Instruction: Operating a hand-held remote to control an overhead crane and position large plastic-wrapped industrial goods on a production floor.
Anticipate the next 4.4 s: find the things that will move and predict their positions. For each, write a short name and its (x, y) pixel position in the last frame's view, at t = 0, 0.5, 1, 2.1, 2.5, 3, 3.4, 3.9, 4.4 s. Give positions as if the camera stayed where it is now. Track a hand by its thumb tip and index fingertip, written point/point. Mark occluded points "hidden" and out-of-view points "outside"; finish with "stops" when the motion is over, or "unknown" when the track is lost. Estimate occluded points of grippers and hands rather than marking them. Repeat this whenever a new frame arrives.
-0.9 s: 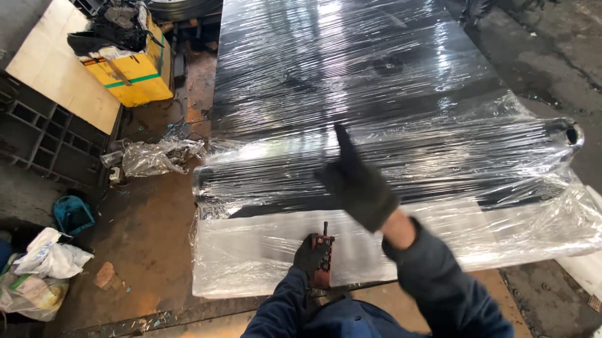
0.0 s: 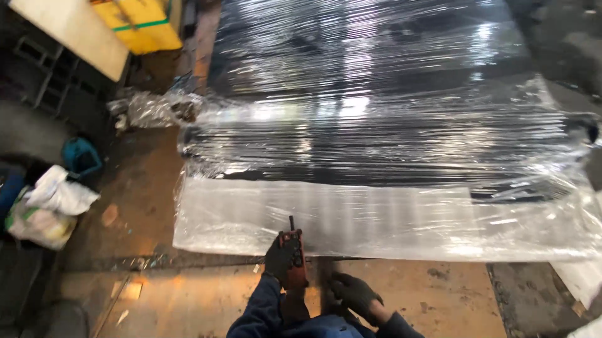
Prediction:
red crane remote control: (293, 257) (295, 288) (275, 332) (263, 337) (268, 330) outside (280, 335) (293, 313) (292, 312)
left hand: (295, 240)/(296, 232) (290, 272)/(289, 265) (260, 320)/(262, 314) (245, 335)/(241, 328) (252, 326)/(243, 323) outside/(251, 334) (269, 324)/(263, 314) (285, 304)/(282, 296) (284, 303)/(282, 294)
right hand: (332, 282)/(330, 273) (342, 265)/(343, 245) (369, 267)/(366, 257) (283, 287)/(280, 289) (287, 290)/(276, 289) (301, 327)/(285, 318) (307, 325)/(298, 317) (317, 315)/(310, 310) (318, 311)/(309, 307)

